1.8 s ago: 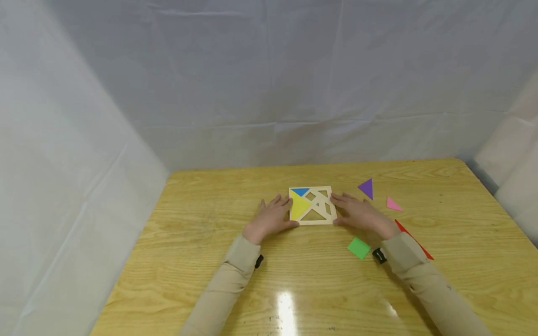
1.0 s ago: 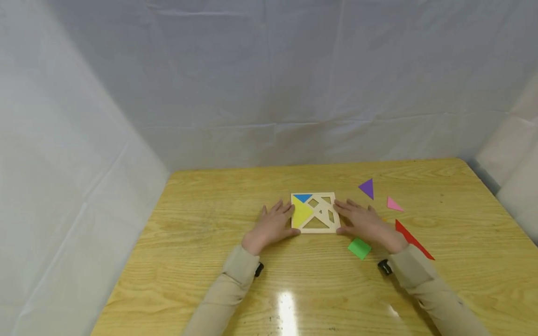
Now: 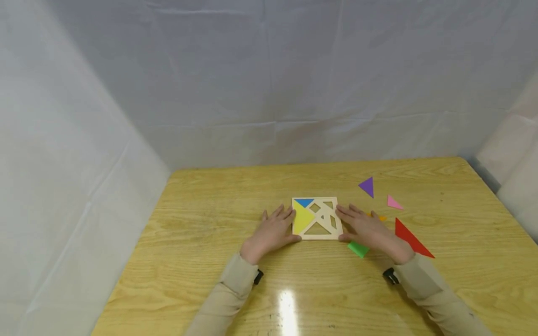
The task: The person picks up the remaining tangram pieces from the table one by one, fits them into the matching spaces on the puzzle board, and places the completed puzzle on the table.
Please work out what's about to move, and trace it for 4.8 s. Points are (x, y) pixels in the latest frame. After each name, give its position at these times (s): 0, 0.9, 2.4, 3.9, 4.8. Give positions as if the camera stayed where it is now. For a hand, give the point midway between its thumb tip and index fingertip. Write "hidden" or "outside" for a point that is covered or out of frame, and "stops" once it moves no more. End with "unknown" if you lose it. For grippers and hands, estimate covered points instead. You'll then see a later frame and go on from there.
square wooden tangram puzzle board: (317, 217) (318, 226) (319, 231) stops
right hand: (327, 222) (329, 231) (337, 233) (384, 229) (397, 228)

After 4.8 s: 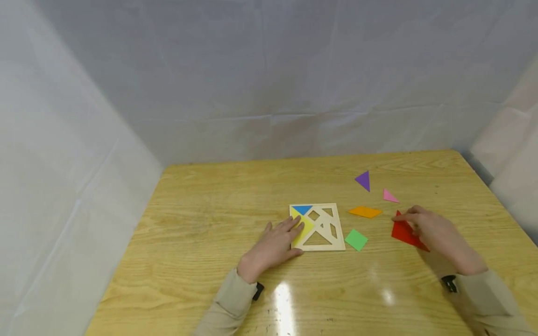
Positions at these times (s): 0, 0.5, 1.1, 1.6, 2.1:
large red triangle piece: (406, 233) (406, 235) (405, 237) (395, 231) hidden
right hand: (393, 222) (395, 225) (399, 232) (395, 228) unknown

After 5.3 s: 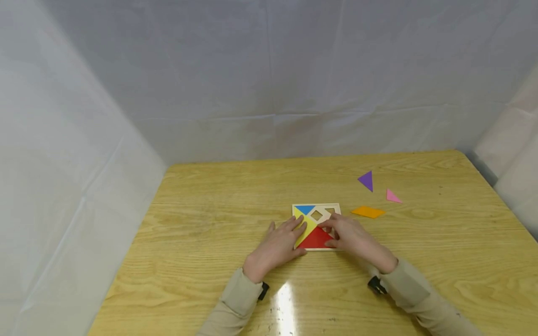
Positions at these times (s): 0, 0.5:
right hand: (313, 233) (316, 222)

